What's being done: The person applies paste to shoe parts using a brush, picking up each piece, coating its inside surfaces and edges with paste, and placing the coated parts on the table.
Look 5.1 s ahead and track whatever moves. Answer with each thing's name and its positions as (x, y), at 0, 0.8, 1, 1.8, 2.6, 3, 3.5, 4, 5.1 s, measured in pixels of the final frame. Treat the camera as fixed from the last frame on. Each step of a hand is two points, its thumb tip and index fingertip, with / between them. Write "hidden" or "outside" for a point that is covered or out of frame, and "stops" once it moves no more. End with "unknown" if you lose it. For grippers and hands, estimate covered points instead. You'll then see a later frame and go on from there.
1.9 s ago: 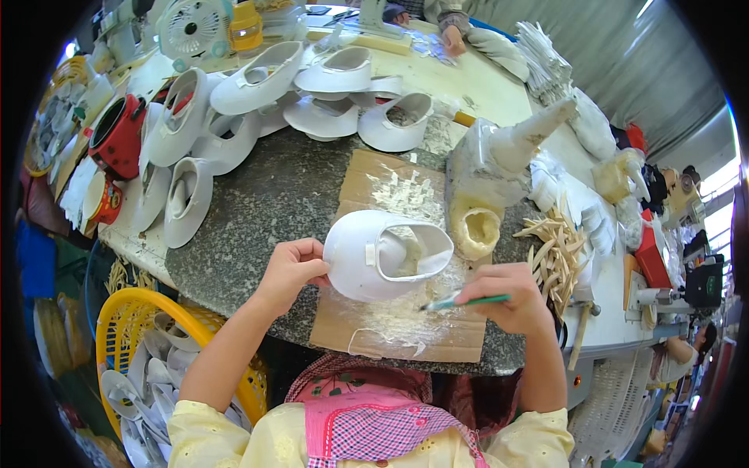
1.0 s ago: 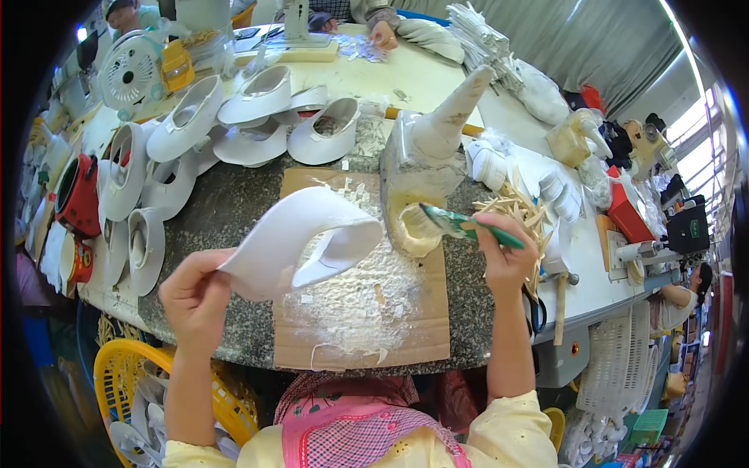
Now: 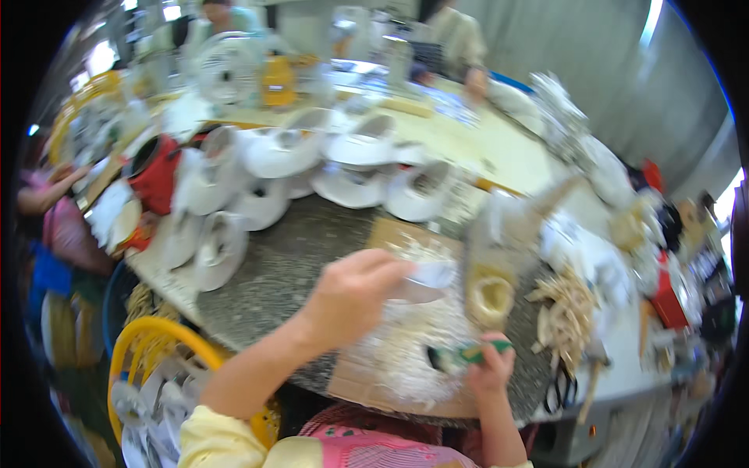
green paste brush: (468, 353) (513, 351) (480, 325) (453, 285) (401, 310) (400, 327) (463, 373) (461, 365) (490, 346)
white shoe upper: (419, 278) (432, 285) (399, 285) (415, 297) (387, 308) (394, 304) (397, 241) (222, 61) (191, 151)
left hand: (382, 280)/(414, 260) (418, 346)/(426, 335) (383, 354)/(390, 341) (396, 369)/(400, 358) (371, 368)/(383, 355) (372, 368)/(384, 357) (348, 249)/(364, 247) (179, 81)/(178, 67) (216, 234)/(215, 222)
right hand: (486, 346)/(484, 338) (533, 345)/(523, 335) (489, 324)/(494, 312) (456, 278)/(457, 273) (409, 318)/(397, 315) (413, 337)/(402, 335) (480, 367)/(473, 361) (479, 357)/(474, 352) (508, 339)/(502, 333)

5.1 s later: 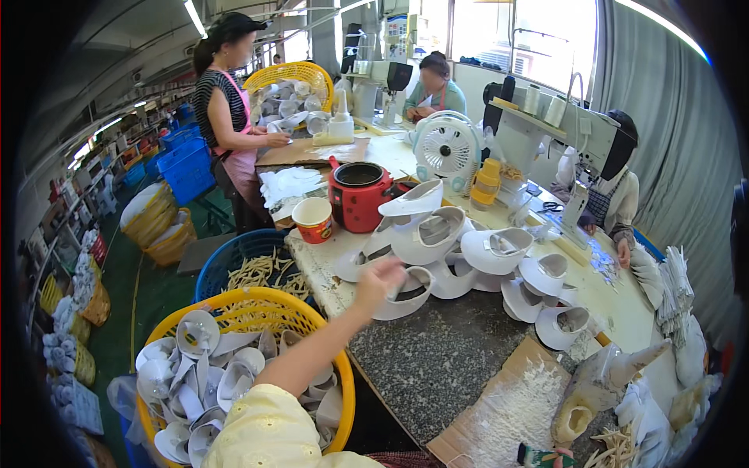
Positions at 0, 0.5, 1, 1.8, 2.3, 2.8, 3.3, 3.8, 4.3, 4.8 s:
green paste brush: (543, 457) (544, 449) (548, 437) (553, 419) (562, 433) (568, 444) (563, 446) (599, 427) (526, 421) (526, 425)
white shoe upper: hidden (305, 360) (305, 360) (305, 360) (305, 360) (302, 357) (277, 340) (489, 405) stops
left hand: (404, 277)/(404, 267) (462, 417)/(497, 401) (293, 319)/(293, 304) (294, 317)/(298, 310) (290, 317)/(286, 305) (279, 356)/(284, 345) (266, 331)/(271, 319) (472, 428)/(488, 418) (472, 428)/(482, 413) (473, 421)/(475, 412)

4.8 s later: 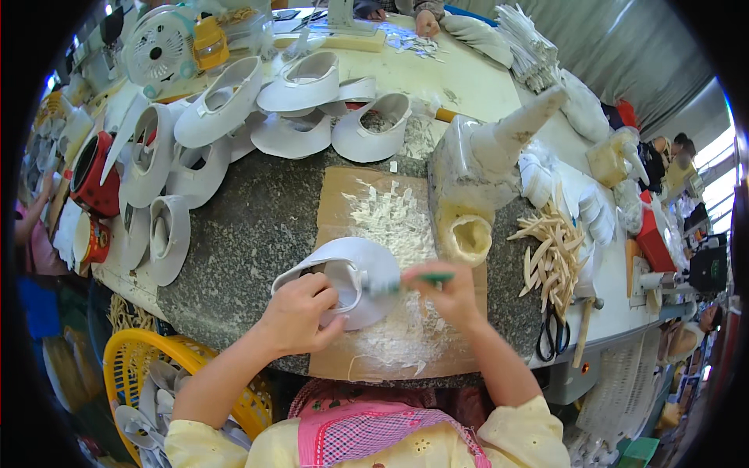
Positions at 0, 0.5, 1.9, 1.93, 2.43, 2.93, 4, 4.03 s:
green paste brush: (407, 282) (505, 243) (510, 240) (513, 244) (455, 281) (403, 344) (353, 345) (360, 343)
white shoe upper: (339, 281) (313, 234) (361, 260) (364, 261) (337, 283) (354, 287) stops
left hand: (335, 318)/(329, 306) (321, 278)/(320, 248) (374, 264)/(356, 260) (368, 269)/(350, 262) (369, 300)/(368, 277) (267, 248)/(367, 252) (294, 302)/(289, 283) (294, 302)/(289, 282)
right hand: (406, 280)/(402, 272) (513, 251)/(516, 241) (505, 245)/(506, 236) (508, 249)/(509, 242) (465, 291)/(469, 280) (417, 324)/(415, 324) (373, 364)/(360, 360) (377, 360)/(363, 355)

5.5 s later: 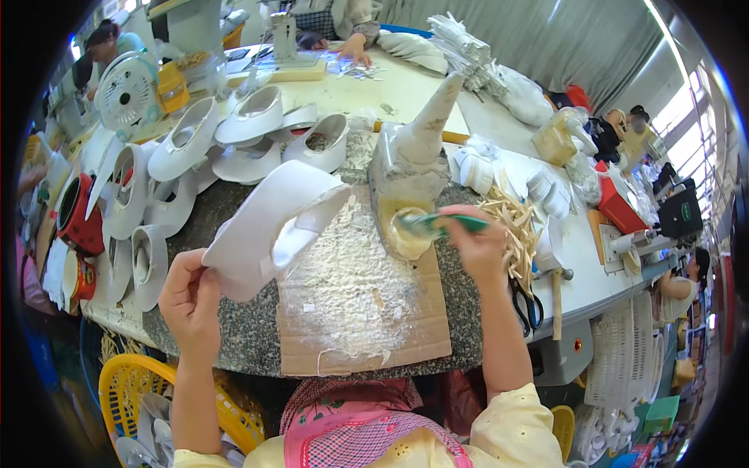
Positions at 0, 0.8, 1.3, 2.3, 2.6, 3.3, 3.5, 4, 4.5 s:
green paste brush: (441, 223) (366, 292) (430, 281) (349, 276) (328, 303) (357, 316) (337, 293) (401, 330) (407, 323)
white shoe upper: (277, 228) (344, 252) (332, 257) (326, 277) (322, 269) (321, 280) (329, 276) (310, 225) (245, 53)
left hand: (219, 270)/(225, 256) (312, 254)/(331, 235) (343, 317)/(344, 308) (323, 348)/(332, 327) (323, 348)/(331, 333) (320, 353)/(325, 340) (321, 349)/(325, 337) (282, 225)/(284, 221) (192, 40)/(198, 36)
right hand: (450, 221)/(450, 212) (371, 297)/(365, 287) (448, 271)/(445, 263) (355, 271)/(351, 263) (342, 304)/(329, 300) (359, 317)/(347, 311) (349, 301)/(340, 296) (418, 316)/(411, 313) (419, 313)/(415, 308)

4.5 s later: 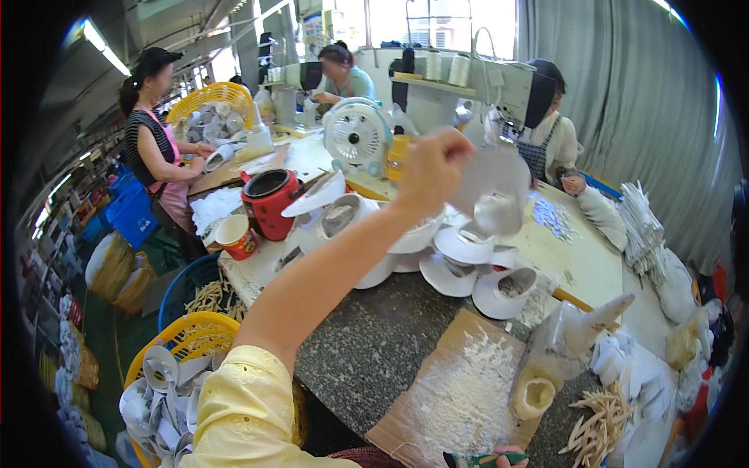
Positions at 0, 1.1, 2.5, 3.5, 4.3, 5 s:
green paste brush: (483, 460) (502, 454) (537, 450) (484, 387) (553, 398) (463, 442)
white shoe upper: (489, 190) (379, 194) stops
white shoe upper: hidden (238, 399) (238, 399) (421, 396) (429, 403) (444, 377)
left hand: (456, 157)/(460, 155) (452, 401)/(468, 377) (348, 336)/(351, 327) (406, 430)/(414, 412) (415, 405)/(429, 392) (409, 348)/(453, 374)
right hand: (498, 457)/(497, 452) (524, 448)/(521, 442) (559, 452)/(560, 439) (480, 399)/(483, 389) (559, 401)/(561, 394) (476, 436)/(477, 428)

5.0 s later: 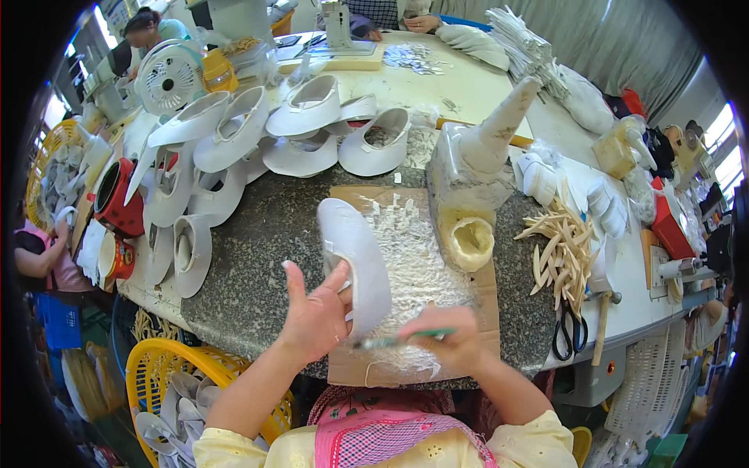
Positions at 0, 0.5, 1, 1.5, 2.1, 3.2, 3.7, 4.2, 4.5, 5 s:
green paste brush: (404, 338) (466, 294) (538, 261) (422, 357) (435, 331) (372, 331) (412, 358) (519, 282) (504, 251) (422, 272)
white shoe upper: (355, 267) (334, 272) (351, 270) (361, 293) (373, 290) (378, 272) (408, 296) (322, 266) (351, 251) (376, 241)
left hand: (276, 261)/(355, 261) (298, 257)/(339, 266) (355, 333)/(363, 314) (295, 265)/(381, 270) (353, 249)/(398, 263) (329, 304)/(323, 287) (360, 339)/(367, 320) (281, 291)/(279, 283) (276, 294)/(277, 285) (343, 237)/(359, 219)
right hand: (416, 323)/(410, 315) (467, 297)/(469, 285) (535, 264)/(533, 257) (435, 343)/(433, 339) (435, 341)/(432, 333) (395, 335)/(379, 337) (420, 354)/(412, 346) (514, 283)/(511, 272) (520, 252)/(519, 244) (426, 278)/(426, 269)

